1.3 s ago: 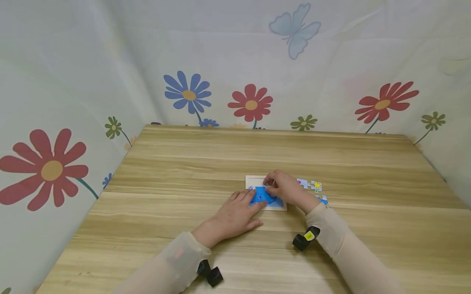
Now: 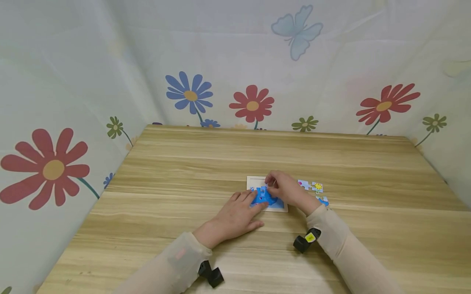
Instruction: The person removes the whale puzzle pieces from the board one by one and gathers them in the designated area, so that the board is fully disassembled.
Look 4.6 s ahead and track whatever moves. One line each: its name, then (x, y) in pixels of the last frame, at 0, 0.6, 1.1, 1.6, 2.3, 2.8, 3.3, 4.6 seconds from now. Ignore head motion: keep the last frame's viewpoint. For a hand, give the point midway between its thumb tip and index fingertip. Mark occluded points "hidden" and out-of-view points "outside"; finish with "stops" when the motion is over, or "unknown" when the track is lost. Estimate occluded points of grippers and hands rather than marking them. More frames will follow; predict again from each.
blue whale-body puzzle piece: (266, 193) (265, 192) (266, 191) (278, 187) (293, 190) (300, 195) (306, 200) (308, 202)
right hand: (261, 186) (261, 184) (263, 182) (274, 178) (289, 180) (296, 186) (300, 190) (299, 188)

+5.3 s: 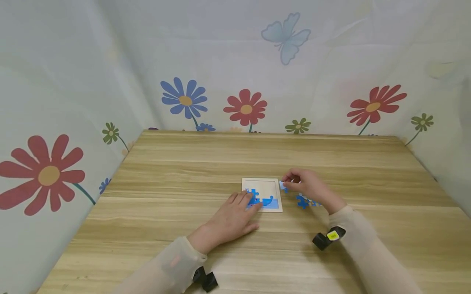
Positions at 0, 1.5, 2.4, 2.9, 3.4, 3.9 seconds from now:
blue whale-head puzzle piece: (252, 193) (250, 194) (250, 193) (250, 193) (252, 188) (261, 183)
right hand: (278, 182) (250, 189) (249, 189) (248, 188) (249, 183) (259, 178)

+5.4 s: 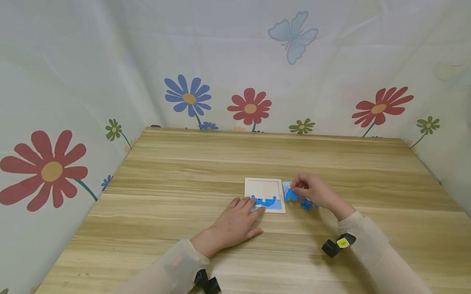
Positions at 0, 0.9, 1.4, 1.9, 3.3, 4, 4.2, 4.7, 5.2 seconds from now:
right hand: (287, 188) (286, 194) (285, 195) (284, 195) (270, 195) stops

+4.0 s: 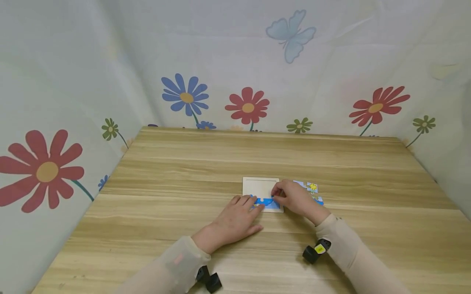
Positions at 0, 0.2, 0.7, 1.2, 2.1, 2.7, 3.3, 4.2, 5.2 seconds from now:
blue whale-tail corner puzzle piece: (273, 204) (273, 204) (273, 203) (273, 203) (286, 198) (300, 201) (310, 205) (320, 213) (320, 217)
right hand: (268, 196) (268, 196) (268, 195) (268, 194) (279, 189) (294, 192) (304, 197) (312, 204) (310, 202)

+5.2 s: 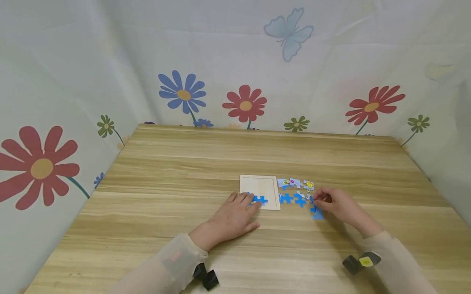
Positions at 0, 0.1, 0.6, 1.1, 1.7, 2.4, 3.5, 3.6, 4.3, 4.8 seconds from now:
blue whale-belly puzzle piece: (261, 200) (261, 200) (261, 200) (261, 200) (261, 200) (259, 200) (260, 198) (263, 196) (276, 194) (286, 197)
left hand: (256, 211) (256, 211) (255, 211) (251, 210) (245, 211) stops
right hand: (307, 200) (304, 198) (288, 194) (277, 194) (261, 196) (259, 197) (262, 193) (263, 192) (276, 188) (285, 192)

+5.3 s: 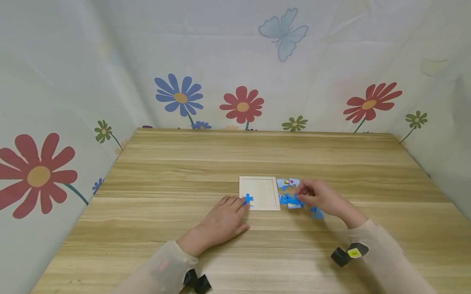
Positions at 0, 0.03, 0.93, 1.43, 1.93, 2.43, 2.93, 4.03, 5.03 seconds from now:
blue whale-belly puzzle piece: (293, 203) (294, 203) (301, 213) (301, 213) (300, 214) (300, 214) (300, 214) (300, 214) hidden
right hand: (291, 196) (292, 196) (298, 206) (298, 206) (298, 203) (290, 196) (281, 191) (259, 192) (245, 196)

